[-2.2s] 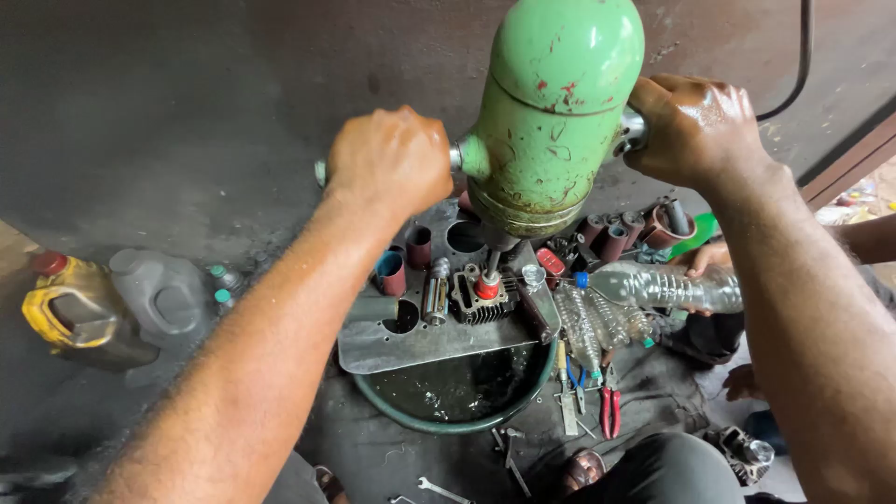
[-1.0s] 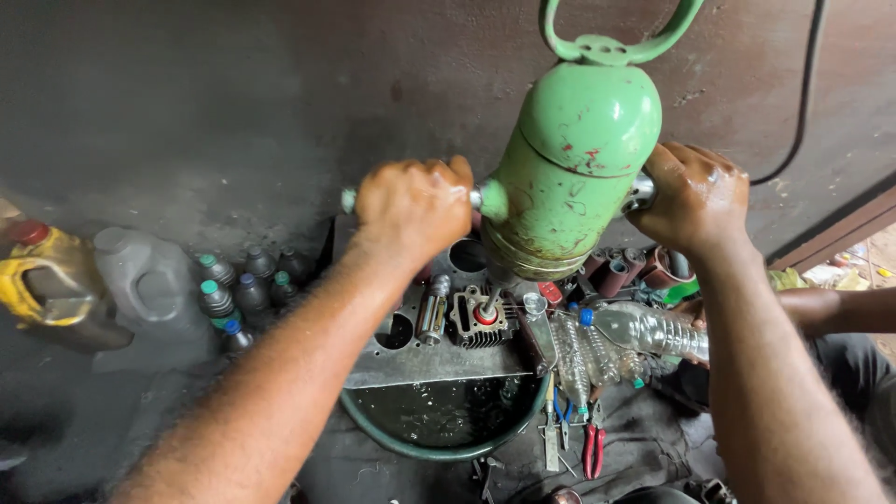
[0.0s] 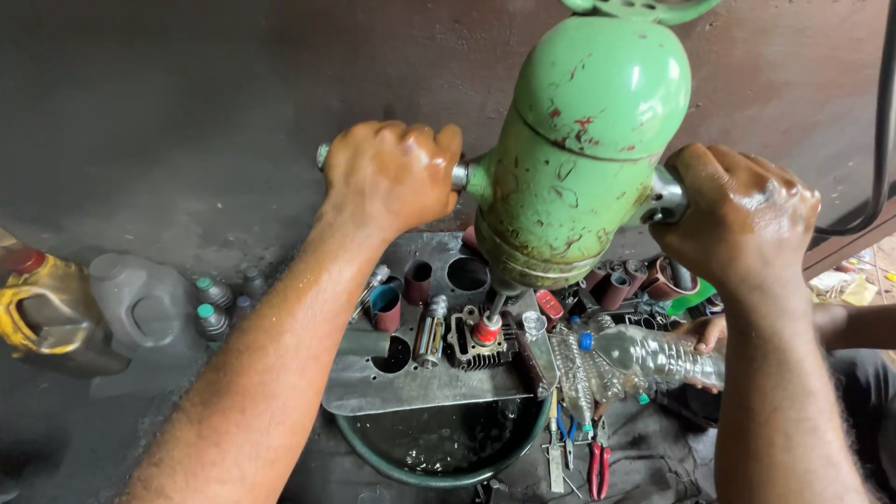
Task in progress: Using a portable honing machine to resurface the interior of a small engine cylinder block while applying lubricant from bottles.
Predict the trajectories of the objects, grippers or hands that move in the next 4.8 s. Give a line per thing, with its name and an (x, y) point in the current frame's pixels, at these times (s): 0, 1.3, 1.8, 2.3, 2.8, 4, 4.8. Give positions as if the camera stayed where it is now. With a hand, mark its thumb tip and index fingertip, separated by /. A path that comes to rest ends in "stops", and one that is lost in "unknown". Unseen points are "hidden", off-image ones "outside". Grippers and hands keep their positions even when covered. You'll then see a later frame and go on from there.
green portable honing machine: (577, 151) (586, 159) (575, 172) (578, 180) (592, 162) (587, 160) (560, 190)
honing head with red collar: (486, 332) (482, 339) (507, 330) (482, 335) (513, 342) (498, 333) (497, 331)
left hand: (435, 171)/(432, 158) (438, 172)/(433, 168) (443, 192)/(434, 189) (470, 227)/(450, 212) (465, 193)/(444, 172) (440, 199)/(440, 190) (431, 198)/(430, 190)
right hand: (668, 210)/(680, 170) (669, 219)/(679, 171) (677, 216)/(679, 180) (644, 218)/(648, 174) (699, 205)/(709, 176) (680, 219)/(684, 158) (660, 227)/(662, 199)

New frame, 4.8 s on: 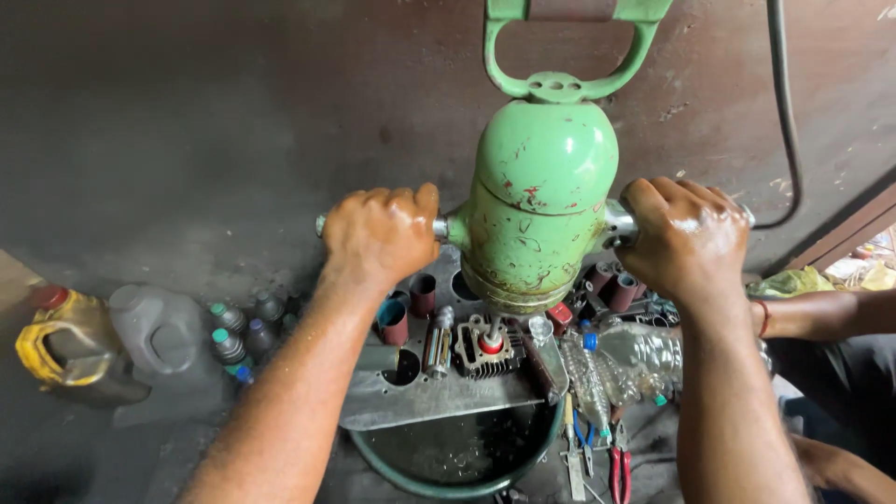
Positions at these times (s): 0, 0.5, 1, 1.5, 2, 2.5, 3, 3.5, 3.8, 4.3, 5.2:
green portable honing machine: (539, 203) (558, 176) (569, 159) (566, 161) (550, 159) (596, 148) (363, 184) stops
honing head with red collar: (491, 342) (485, 339) (495, 346) (496, 345) (487, 343) (487, 343) (484, 342) (481, 341) (480, 341) (413, 396) (379, 406)
teal-capped clear bottle of dark lubricant: hidden hidden hidden hidden hidden (513, 267) (513, 267) (513, 267) (513, 267) (574, 249) (673, 413)
left hand: (416, 220)/(415, 213) (442, 241)/(440, 244) (431, 221)/(430, 211) (430, 218)/(430, 212) (438, 145)/(449, 134) (470, 203)/(462, 145) (468, 264)/(476, 217) (519, 337)/(501, 298) (467, 370)/(465, 335) (389, 416)/(400, 373) (463, 338)/(464, 338)
right hand: (636, 231)/(635, 205) (610, 206)/(625, 179) (618, 232)/(652, 152) (611, 215)/(645, 152) (589, 301)/(652, 240) (586, 339)/(584, 316) (512, 344)/(517, 332) (519, 305)/(493, 283) (526, 267)/(563, 231) (541, 262)/(566, 240) (615, 394)/(609, 370)

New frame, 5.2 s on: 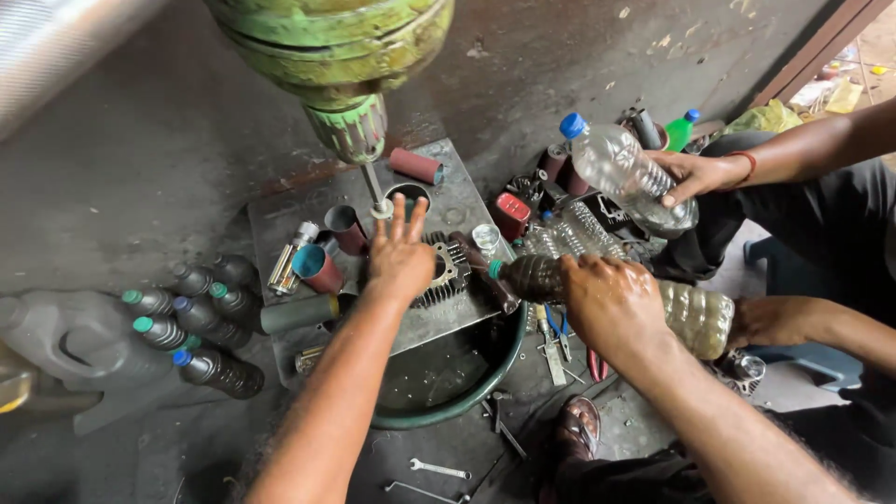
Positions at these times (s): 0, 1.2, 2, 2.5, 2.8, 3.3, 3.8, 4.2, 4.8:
teal-capped clear bottle of dark lubricant: (616, 297) (641, 282) (577, 295) (599, 307) (608, 294) (604, 285) (571, 246) (562, 236) (562, 245)
small silver piston: (484, 238) hidden (428, 274) (431, 271) (433, 268) (446, 265) (429, 238) (430, 257) (430, 276)
left hand: (423, 270)/(426, 270) (496, 246)/(497, 230) (435, 290)/(442, 261) (430, 249)/(438, 251) (448, 231)/(442, 254) (466, 254)/(447, 252) (436, 242)/(440, 222) (439, 270)/(434, 263) (435, 283)/(434, 269)
right hand: (580, 293)/(572, 270) (609, 288)/(615, 266) (559, 286)/(549, 263) (574, 291)/(566, 269) (582, 278)/(577, 268) (579, 279)/(570, 263) (558, 264)/(574, 227) (562, 257)/(589, 226) (563, 263)/(592, 228)

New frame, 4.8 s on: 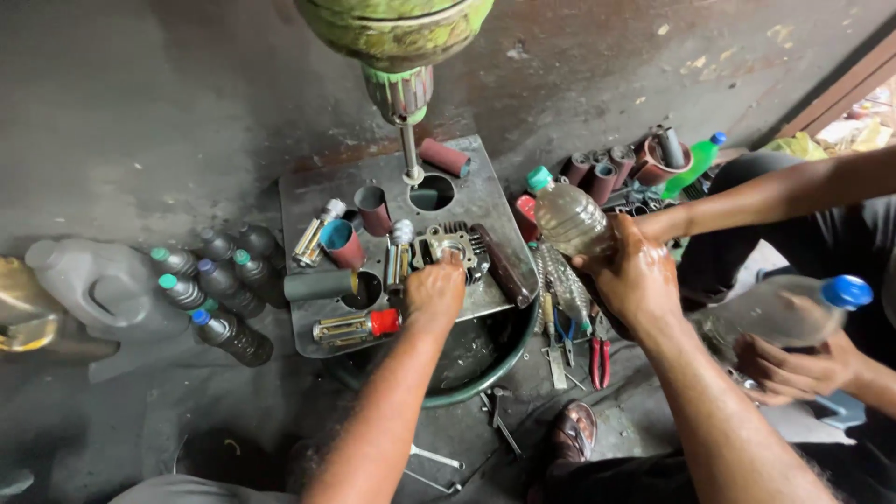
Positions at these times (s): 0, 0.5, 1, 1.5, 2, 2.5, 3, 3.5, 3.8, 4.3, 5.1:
honing head with red collar: (358, 328) (358, 328) (358, 328) (387, 320) (407, 296) (445, 267) (427, 268) (394, 291) (406, 317) (413, 350) (418, 355)
teal-capped clear bottle of dark lubricant: (581, 235) (590, 204) (551, 181) (520, 178) (492, 175) stops
small silver piston: (449, 256) hidden hidden hidden (483, 227) stops
maroon abrasive sleeve: (374, 210) (374, 210) (374, 210) (374, 210) (374, 210) (401, 249) (427, 287) (439, 312) (442, 356) (450, 376) (439, 375)
left hand: (450, 270)/(450, 257) (472, 261)/(473, 255) (481, 268)/(478, 251) (389, 350)/(390, 325) (437, 321)/(424, 307) (394, 209)/(390, 206) (459, 311)/(443, 282) (452, 308)/(442, 277) (465, 358)/(474, 332) (489, 386)/(487, 353) (475, 391)/(472, 360)
right hand: (579, 258)/(610, 226) (578, 239)/(611, 208) (548, 211)/(577, 181) (531, 192)/(536, 176) (459, 292)/(449, 291) (510, 249)/(498, 260) (483, 244)/(477, 251) (509, 247)/(482, 269) (452, 298)/(461, 280) (448, 304)/(462, 307) (470, 320)/(462, 311)

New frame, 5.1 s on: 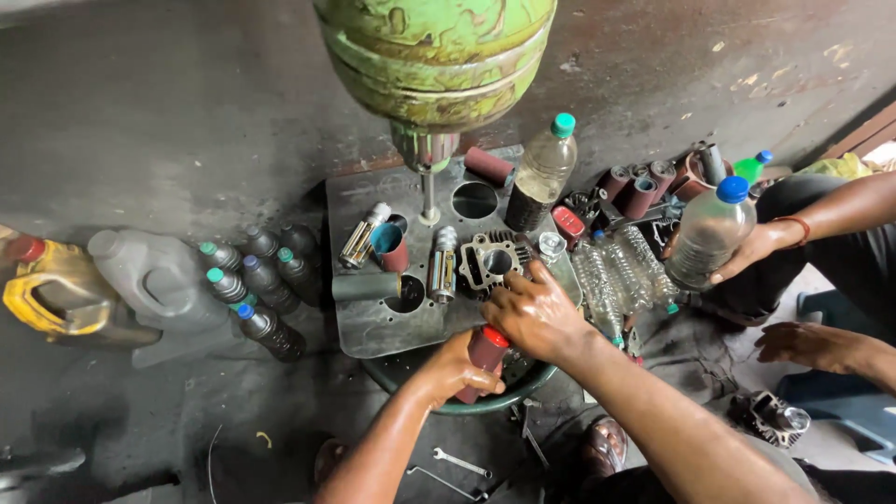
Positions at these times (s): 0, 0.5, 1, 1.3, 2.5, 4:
honing head with red collar: (486, 350) (481, 320) (485, 305) (494, 308) (494, 231) hidden
maroon abrasive sleeve: (477, 370) (482, 353) (491, 335) (495, 343) (491, 244) hidden
left hand: (501, 388)/(498, 356) (503, 367)/(507, 329) (519, 334)/(496, 299) (504, 348)/(515, 313) (505, 259)/(493, 219) (464, 214)/(458, 170)
right hand: (501, 317)/(493, 308) (506, 305)/(495, 273) (506, 297)/(508, 285) (512, 331)/(488, 287) (534, 231)/(545, 186) (498, 263)/(496, 240)

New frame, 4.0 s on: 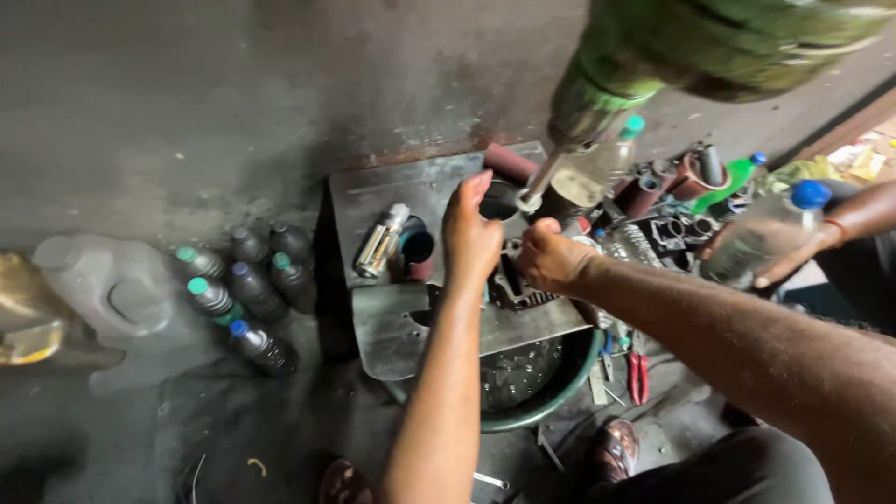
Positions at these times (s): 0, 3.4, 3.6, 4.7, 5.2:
green portable honing machine: (714, 42) (608, 78) (589, 82) (627, 62) (586, 60)
honing head with red collar: hidden (555, 235) (547, 233) (563, 226) (511, 226)
left hand: (491, 220)/(489, 172) (481, 61)/(488, 15) (482, 72)/(481, 25) (507, 22)/(501, 9) unknown

